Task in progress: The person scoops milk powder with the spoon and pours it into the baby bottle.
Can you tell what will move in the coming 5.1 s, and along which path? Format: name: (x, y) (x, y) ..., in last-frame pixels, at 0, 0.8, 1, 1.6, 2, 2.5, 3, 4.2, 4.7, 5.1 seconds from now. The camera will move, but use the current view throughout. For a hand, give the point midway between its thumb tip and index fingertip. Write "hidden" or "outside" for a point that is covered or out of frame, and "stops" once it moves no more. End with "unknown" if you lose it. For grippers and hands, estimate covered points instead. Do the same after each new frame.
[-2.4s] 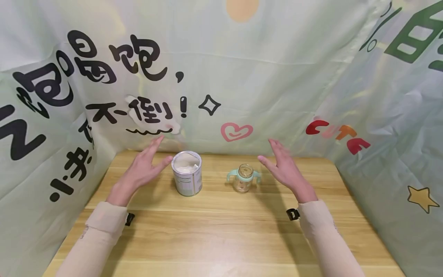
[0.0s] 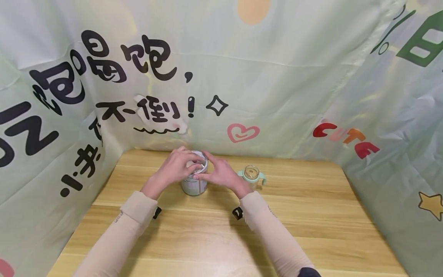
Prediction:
white plastic measuring spoon: hidden (194, 166) (194, 166) (192, 165) (190, 163) (190, 163) (191, 164) (187, 161) stops
left hand: (206, 165) (196, 163) (195, 161) (192, 158) (191, 157) (191, 159) (192, 161) (184, 152) (178, 152) (175, 153)

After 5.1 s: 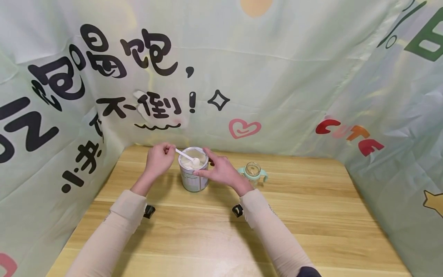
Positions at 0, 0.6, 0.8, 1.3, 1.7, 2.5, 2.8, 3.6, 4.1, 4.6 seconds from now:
white plastic measuring spoon: (187, 156) (185, 154) (185, 153) (189, 151) (193, 149) (204, 148) (210, 148) (222, 149) (231, 151) (238, 154)
left hand: (176, 150) (173, 149) (174, 148) (176, 146) (181, 144) (192, 142) (199, 142) (212, 143) (222, 145) (230, 148)
right hand: (202, 160) (202, 160) (202, 160) (205, 159) (214, 156) (230, 153) (239, 153) (251, 160) (255, 166) (255, 169)

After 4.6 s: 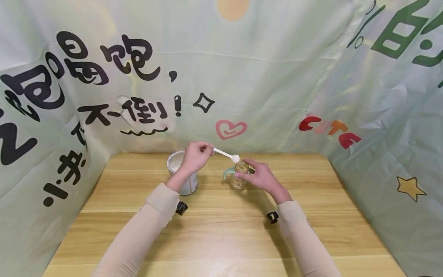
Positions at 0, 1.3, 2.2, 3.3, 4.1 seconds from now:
white plastic measuring spoon: (226, 154) (233, 160) stops
left hand: (217, 148) (227, 154) (228, 158) stops

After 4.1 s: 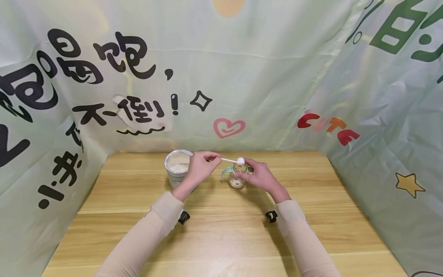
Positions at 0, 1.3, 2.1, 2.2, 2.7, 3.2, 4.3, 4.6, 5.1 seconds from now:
white plastic measuring spoon: (232, 161) (222, 155) (201, 151) (198, 151) (186, 152) (174, 152) (170, 159) (172, 158) (174, 161)
left hand: (224, 158) (211, 148) (188, 146) (185, 146) (172, 147) (160, 149) (158, 155) (162, 156) (170, 159)
right hand: (241, 168) (241, 167) (228, 161) (226, 160) (211, 160) (198, 161) (189, 162) stops

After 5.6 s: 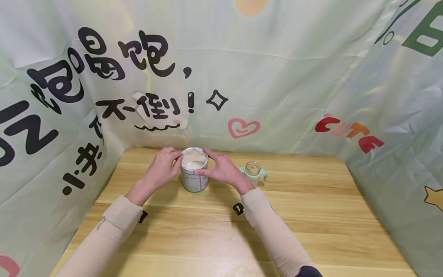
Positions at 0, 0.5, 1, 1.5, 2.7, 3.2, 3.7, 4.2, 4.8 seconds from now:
white plastic measuring spoon: (187, 162) (187, 162) (186, 163) (184, 161) (185, 159) (183, 157) (182, 155) (183, 153) (187, 151)
left hand: (185, 157) (185, 158) (185, 159) (182, 154) (177, 151) (172, 150) (171, 150) (172, 149) (176, 146)

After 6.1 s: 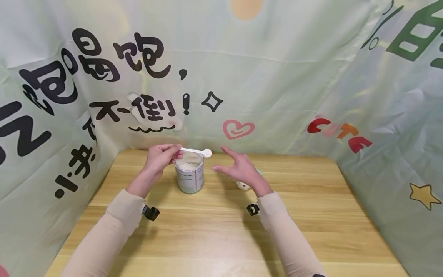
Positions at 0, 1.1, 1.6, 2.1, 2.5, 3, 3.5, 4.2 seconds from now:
white plastic measuring spoon: (196, 152) (211, 154) (218, 154) (226, 156) (228, 156) (234, 157) (237, 159) (238, 158)
left hand: (184, 146) (199, 148) (208, 149) (216, 150) (219, 150) (225, 152) (228, 154) (230, 155)
right hand: (221, 157) (236, 159) (243, 161) (249, 164) (250, 168) (252, 170) stops

